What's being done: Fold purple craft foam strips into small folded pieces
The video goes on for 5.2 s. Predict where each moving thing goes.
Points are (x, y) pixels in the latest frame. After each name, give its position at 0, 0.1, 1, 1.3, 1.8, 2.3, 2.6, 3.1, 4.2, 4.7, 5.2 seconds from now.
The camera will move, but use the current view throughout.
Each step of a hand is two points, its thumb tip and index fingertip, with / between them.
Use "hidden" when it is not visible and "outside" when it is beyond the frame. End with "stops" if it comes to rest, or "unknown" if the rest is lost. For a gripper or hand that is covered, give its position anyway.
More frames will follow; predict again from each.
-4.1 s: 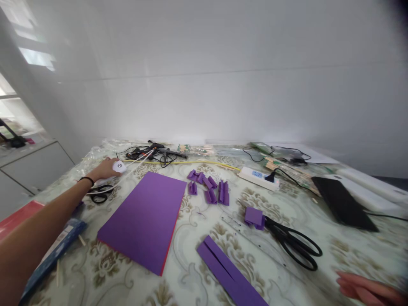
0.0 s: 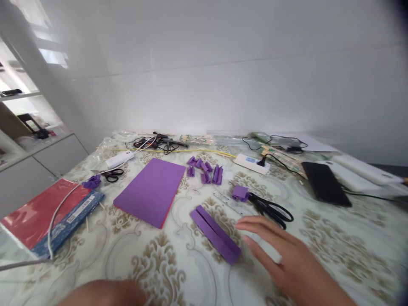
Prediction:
long purple foam strip with a center seam: (215, 233) (215, 233) (214, 233) (215, 233) (216, 234) (214, 225) (213, 216) (205, 217) (209, 218) stops
right hand: (247, 237)/(236, 230) (232, 233)/(222, 230) (226, 246)/(211, 240) (229, 257)/(219, 250) (234, 249)/(222, 237) (226, 238)/(219, 222) (221, 227)/(230, 236) (218, 234)/(210, 234) (214, 238)/(208, 240) (214, 236)/(217, 255) (214, 236)/(220, 247)

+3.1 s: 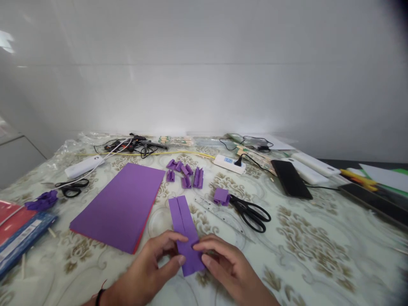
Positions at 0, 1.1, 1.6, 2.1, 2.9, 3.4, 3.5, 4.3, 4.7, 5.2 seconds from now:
long purple foam strip with a center seam: (186, 234) (190, 234) (191, 237) (190, 238) (184, 248) (184, 251) (185, 251) (172, 250) (183, 268) (180, 277)
left hand: (184, 257)/(188, 242) (188, 262)/(190, 262) (185, 252)/(186, 271) (189, 253)/(176, 250) (191, 259)/(192, 268) (193, 261)/(185, 282) (192, 260)/(185, 281) (187, 254)/(175, 270) (164, 233)/(178, 243) (187, 264)/(186, 273)
right hand: (200, 254)/(192, 254) (197, 260)/(189, 262) (196, 257)/(201, 281) (196, 258)/(203, 268) (192, 257)/(197, 278) (194, 261)/(200, 281) (193, 259)/(202, 282) (183, 257)/(192, 279) (195, 266)/(209, 285) (189, 267)/(199, 278)

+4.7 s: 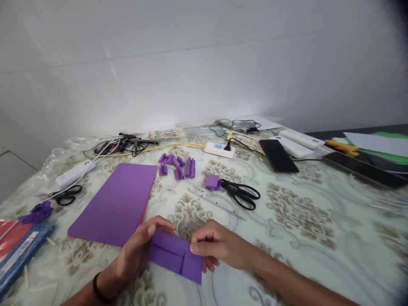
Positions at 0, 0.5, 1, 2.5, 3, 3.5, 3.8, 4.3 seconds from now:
long purple foam strip with a center seam: (175, 254) (175, 262) (175, 267) (171, 266) (171, 266) (172, 259) (178, 257) (178, 270)
left hand: (156, 226)/(172, 232) (182, 251)/(183, 259) (182, 249)/(180, 263) (180, 243)/(162, 255) (179, 242)/(160, 256) (178, 238)/(183, 256) (176, 232)/(174, 258) (177, 236)/(176, 254)
right hand: (187, 251)/(202, 265) (184, 253)/(194, 261) (180, 253)/(192, 261) (178, 237)/(186, 251) (178, 243)/(189, 251) (178, 241)/(187, 252) (181, 233)/(192, 250) (179, 241)/(194, 258)

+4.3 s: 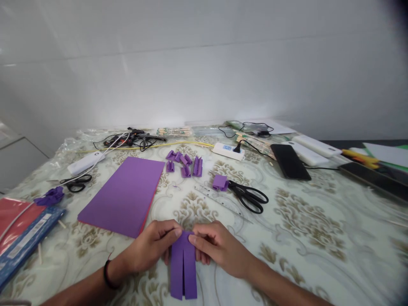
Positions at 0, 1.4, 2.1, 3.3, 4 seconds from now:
long purple foam strip with a center seam: (183, 263) (180, 223) (181, 228) (183, 234) (185, 240)
left hand: (184, 230)/(181, 248) (174, 217)/(169, 240) (183, 230)/(178, 240) (161, 210)/(179, 217) (184, 237)/(183, 229)
right hand: (186, 235)/(199, 253) (192, 232)/(191, 231) (191, 231)/(193, 229) (199, 227)/(196, 241) (190, 228)/(196, 232)

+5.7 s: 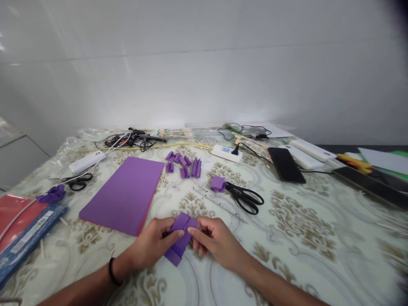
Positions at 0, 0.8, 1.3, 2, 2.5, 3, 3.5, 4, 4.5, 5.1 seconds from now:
long purple foam strip with a center seam: (179, 238) (179, 240) (175, 243) (171, 242) (174, 242) (178, 228) stops
right hand: (185, 227)/(195, 243) (184, 229)/(196, 243) (181, 229)/(193, 242) (178, 225)/(191, 241) (180, 223)/(192, 237) (187, 214)/(196, 229) (190, 214)/(197, 229) (188, 215)/(196, 231) (182, 223)/(188, 241) (182, 223)/(191, 240)

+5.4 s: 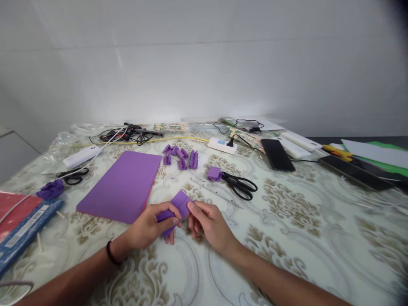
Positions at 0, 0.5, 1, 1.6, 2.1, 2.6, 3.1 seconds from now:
long purple foam strip with a center seam: (174, 213) (176, 214) (172, 224) (167, 227) (173, 223) stops
left hand: (181, 218)/(179, 221) (176, 210)/(174, 194) (175, 208)/(175, 207) (169, 208)/(174, 216) (176, 210)/(177, 205) (175, 210)/(178, 208) (177, 215)/(179, 203)
right hand: (187, 201)/(190, 223) (180, 209)/(186, 221) (180, 214)/(187, 215) (182, 224)/(178, 223) (179, 219)/(180, 213) (180, 218)/(183, 212) (180, 211)/(181, 216)

